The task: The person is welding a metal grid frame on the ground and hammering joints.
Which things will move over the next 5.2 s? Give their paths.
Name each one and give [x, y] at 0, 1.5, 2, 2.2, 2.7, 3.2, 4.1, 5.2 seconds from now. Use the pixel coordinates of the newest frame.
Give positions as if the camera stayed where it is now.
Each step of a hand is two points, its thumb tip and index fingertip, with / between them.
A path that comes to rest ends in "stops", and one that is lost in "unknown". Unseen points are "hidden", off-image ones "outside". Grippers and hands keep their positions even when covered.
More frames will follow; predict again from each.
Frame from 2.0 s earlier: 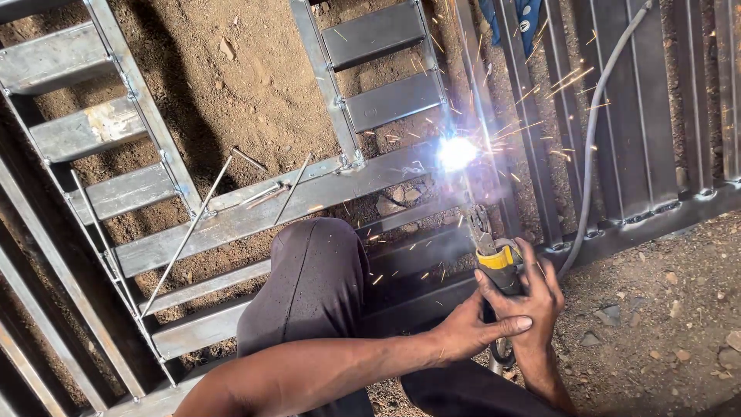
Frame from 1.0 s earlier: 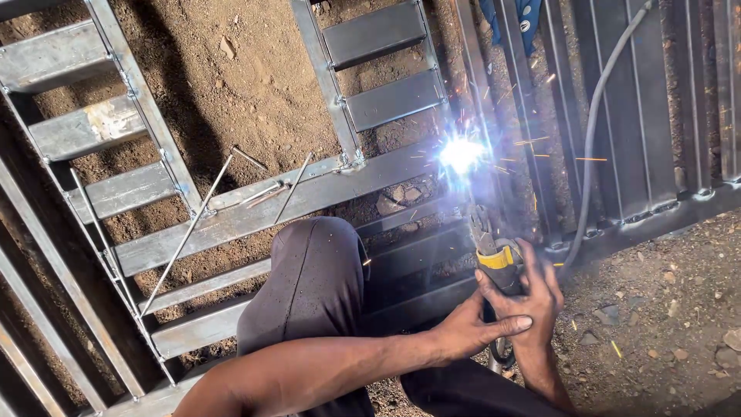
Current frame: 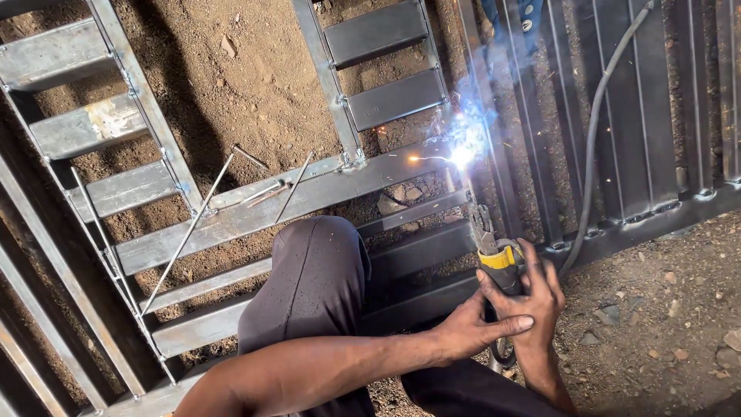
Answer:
black and yellow welding electrode holder: [498, 261] [501, 260] [499, 259] [504, 260] [526, 166] [514, 165] [492, 161] [492, 162]
left hand: [526, 324]/[511, 280] [526, 326]/[507, 285] [527, 324]/[508, 283] [530, 328]/[517, 278] [560, 254]/[542, 189] [554, 237]/[518, 195] [537, 214]/[505, 190] [537, 217]/[503, 192]
right hand: [479, 277]/[520, 240] [483, 275]/[528, 241] [481, 274]/[522, 240] [488, 273]/[531, 239] [510, 196]/[566, 137] [499, 181]/[544, 136] [483, 181]/[517, 131] [483, 184]/[518, 135]

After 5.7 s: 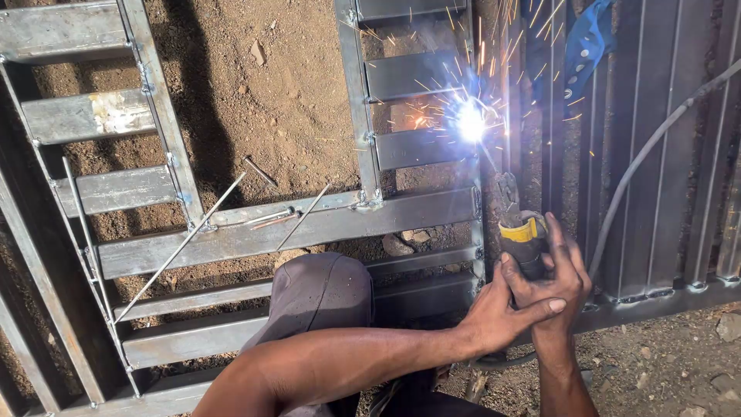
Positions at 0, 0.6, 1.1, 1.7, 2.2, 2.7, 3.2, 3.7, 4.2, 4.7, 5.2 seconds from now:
left hand: [560, 308]/[524, 260] [561, 309]/[523, 264] [557, 308]/[524, 265] [558, 309]/[523, 265] [557, 307]/[518, 270] [556, 306]/[516, 265] [557, 307]/[518, 267] [555, 307]/[515, 267] [555, 307]/[513, 268] [555, 307]/[514, 267] [553, 307]/[512, 274]

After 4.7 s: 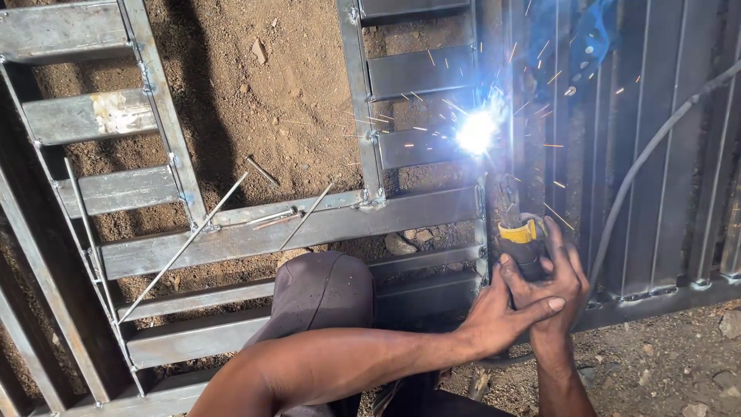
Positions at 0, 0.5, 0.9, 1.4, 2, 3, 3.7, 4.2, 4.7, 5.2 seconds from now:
black and yellow welding electrode holder: [518, 235] [518, 236] [517, 237] [517, 234] [515, 236] [515, 236] [516, 237] [517, 238] [516, 239] [585, 306]
left hand: [559, 306]/[517, 265] [557, 306]/[515, 273] [557, 308]/[512, 266] [556, 305]/[513, 268] [555, 306]/[512, 274] [555, 306]/[513, 268] [556, 307]/[513, 270] [555, 308]/[514, 271] [555, 307]/[513, 270] [568, 415]/[559, 322]
right hand: [502, 256]/[550, 217] [504, 257]/[550, 221] [503, 257]/[548, 220] [503, 255]/[547, 219] [503, 259]/[548, 221] [501, 256]/[545, 219] [503, 259]/[546, 222] [504, 258]/[546, 221] [503, 260]/[544, 223] [551, 328]/[608, 285]

